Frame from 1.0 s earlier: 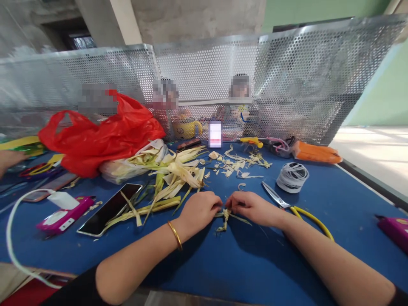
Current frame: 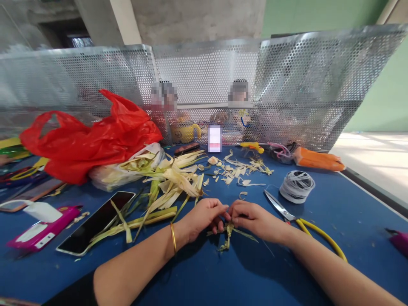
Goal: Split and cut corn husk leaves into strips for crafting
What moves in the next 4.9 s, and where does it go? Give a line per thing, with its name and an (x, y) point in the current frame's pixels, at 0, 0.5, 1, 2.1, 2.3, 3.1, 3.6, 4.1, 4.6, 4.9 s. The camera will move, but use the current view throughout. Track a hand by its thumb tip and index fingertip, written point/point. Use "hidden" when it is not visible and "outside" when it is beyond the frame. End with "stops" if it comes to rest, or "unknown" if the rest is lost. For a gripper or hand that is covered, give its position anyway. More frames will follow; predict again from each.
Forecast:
small knotted corn husk figure: (229, 232) (228, 231) (230, 232) (230, 231) (230, 230) (231, 230) (227, 222) (229, 220) (231, 218) (226, 214)
left hand: (233, 206)/(227, 216) (235, 220)/(231, 215) (235, 219)/(232, 217) (238, 212)/(228, 214) (237, 212)/(228, 214) (235, 219)/(227, 214) (226, 212)/(229, 213) (229, 209)/(232, 211) (229, 206)/(231, 209) (223, 203)/(224, 207)
right hand: (231, 220)/(238, 229) (229, 219)/(238, 229) (232, 209)/(234, 216) (236, 213)/(235, 217) (235, 212)/(236, 216) (235, 217)/(222, 200) (233, 211)/(226, 203) (233, 210)/(226, 209) (234, 206)/(236, 213) (237, 205)/(240, 214)

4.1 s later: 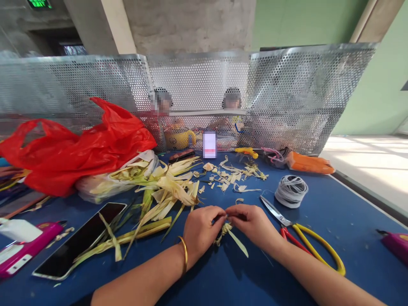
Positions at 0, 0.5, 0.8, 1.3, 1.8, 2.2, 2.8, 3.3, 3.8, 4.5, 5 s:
small knotted corn husk figure: (226, 229) (228, 226) (223, 223) (223, 222) (224, 227) (224, 230) (224, 229) (222, 225) (224, 214) (219, 215) (220, 219)
left hand: (225, 217)/(229, 219) (226, 215)/(228, 217) (219, 211)/(221, 216) (220, 211)/(218, 216) (218, 206)/(214, 211) (222, 208)/(219, 212) (222, 208)/(220, 214) (220, 199)/(220, 202) (234, 216)/(234, 216) (224, 215)/(223, 222) (224, 210)/(223, 226)
right hand: (230, 218)/(223, 218) (231, 214)/(233, 222) (234, 213)/(237, 222) (230, 212)/(235, 222) (226, 214)/(230, 222) (224, 216)/(231, 224) (226, 217)/(232, 225) (226, 216)/(228, 224) (229, 208)/(230, 217) (242, 196)/(245, 197) (227, 218)/(226, 224)

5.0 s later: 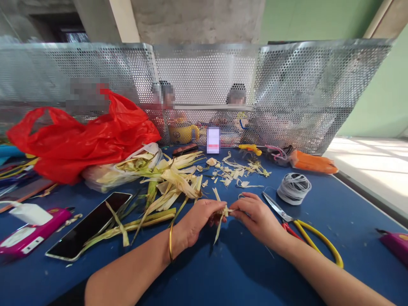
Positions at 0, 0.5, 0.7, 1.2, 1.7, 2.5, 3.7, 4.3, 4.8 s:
small knotted corn husk figure: (224, 212) (219, 206) (219, 205) (225, 180) (221, 175) (230, 180) (254, 191) (257, 189) (259, 188)
scissors with red and yellow handles: (291, 223) (291, 229) (292, 225) (287, 199) (258, 193) (255, 197) (277, 184) (280, 184) (283, 184)
left hand: (228, 203)/(227, 218) (225, 207)/(223, 214) (224, 206)/(224, 212) (229, 177)/(228, 180) (224, 169)/(222, 174) (234, 177)/(232, 182) (256, 194)/(253, 192) (249, 185)/(246, 189) (245, 176)/(240, 195)
right hand: (231, 211)/(230, 217) (274, 208)/(266, 196) (310, 242)/(299, 232) (273, 209)/(267, 191) (251, 209)/(253, 206) (246, 206)/(251, 209) (260, 191)/(261, 180) (261, 188)/(265, 179) (263, 186)/(268, 177)

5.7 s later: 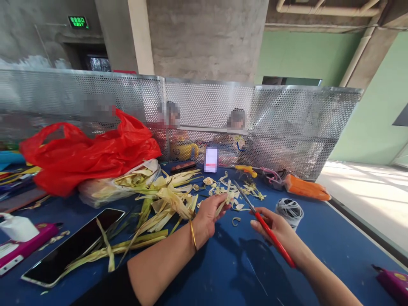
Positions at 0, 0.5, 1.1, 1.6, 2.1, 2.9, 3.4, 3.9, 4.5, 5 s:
small knotted corn husk figure: (225, 202) (225, 201) (226, 202) (231, 204) (250, 215) (220, 184) (224, 188) (224, 188) (223, 185) (234, 196)
scissors with red and yellow handles: (258, 217) (252, 221) (251, 222) (256, 213) (264, 211) (253, 224) (251, 223) (252, 223) (252, 226) (237, 242)
left hand: (228, 194)/(227, 197) (229, 196)/(229, 196) (230, 196)/(228, 196) (235, 198)/(232, 199) (248, 213)/(246, 213) (214, 183)/(212, 182) (220, 187)/(216, 186) (221, 188)/(218, 188) (219, 187)/(218, 185) (232, 197)/(230, 193)
right hand: (247, 225)/(248, 217) (243, 232)/(245, 230) (242, 230)/(244, 233) (245, 220)/(247, 207) (251, 214)/(253, 202) (243, 232)/(245, 228) (241, 230)/(243, 227) (240, 228)/(242, 229) (247, 232)/(249, 225) (245, 202)/(247, 196)

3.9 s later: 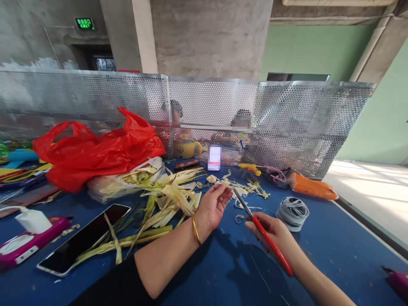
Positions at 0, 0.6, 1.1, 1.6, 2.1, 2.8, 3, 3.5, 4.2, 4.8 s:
small knotted corn husk figure: (228, 186) (226, 184) (238, 194) (240, 196) (238, 192) (239, 195) (240, 198) (240, 203) hidden hidden
scissors with red and yellow handles: (256, 221) (256, 224) (240, 239) (240, 239) (240, 239) (240, 239) (240, 239) (240, 239) (240, 239) (237, 237)
left hand: (224, 186)/(221, 186) (223, 185)/(221, 183) (236, 195)/(234, 191) (241, 202)/(240, 202) (236, 193)/(233, 196) (240, 196)/(241, 203) (243, 198)/(243, 205) (241, 207)/(238, 211) (223, 181)/(221, 184) (197, 155)/(199, 155)
right hand: (243, 226)/(245, 227) (250, 230)/(252, 223) (249, 201)/(251, 195) (239, 190)/(244, 198) (241, 190)/(246, 198) (240, 192)/(240, 195) (240, 192)/(240, 196) (236, 196)/(240, 201) (242, 207)/(245, 209) (260, 247)/(246, 236)

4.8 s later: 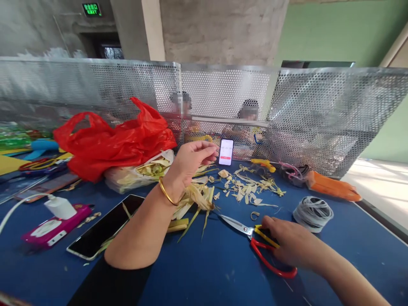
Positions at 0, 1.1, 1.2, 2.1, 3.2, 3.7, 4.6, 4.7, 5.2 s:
scissors with red and yellow handles: (256, 235) (264, 220) (266, 221) (277, 228) stops
wide pale corn husk leaf: (198, 196) (221, 166) (239, 173) (257, 204) (239, 196) (254, 206) (253, 201) (253, 200) (233, 194)
left hand: (217, 149)/(219, 149) (213, 174)/(211, 176) (229, 180)/(226, 183) (256, 203)/(255, 205) (238, 189)/(236, 198) (249, 202)/(247, 211) (244, 201)/(242, 210) (242, 199)/(240, 208) (228, 192)/(228, 200)
right hand: (280, 246)/(264, 234) (269, 211)/(267, 211) (265, 210)/(266, 215) (258, 214)/(258, 215) (275, 205)/(271, 208) (254, 213)/(260, 227) (306, 189)/(307, 201) (315, 187)/(317, 198) (353, 187)/(352, 195)

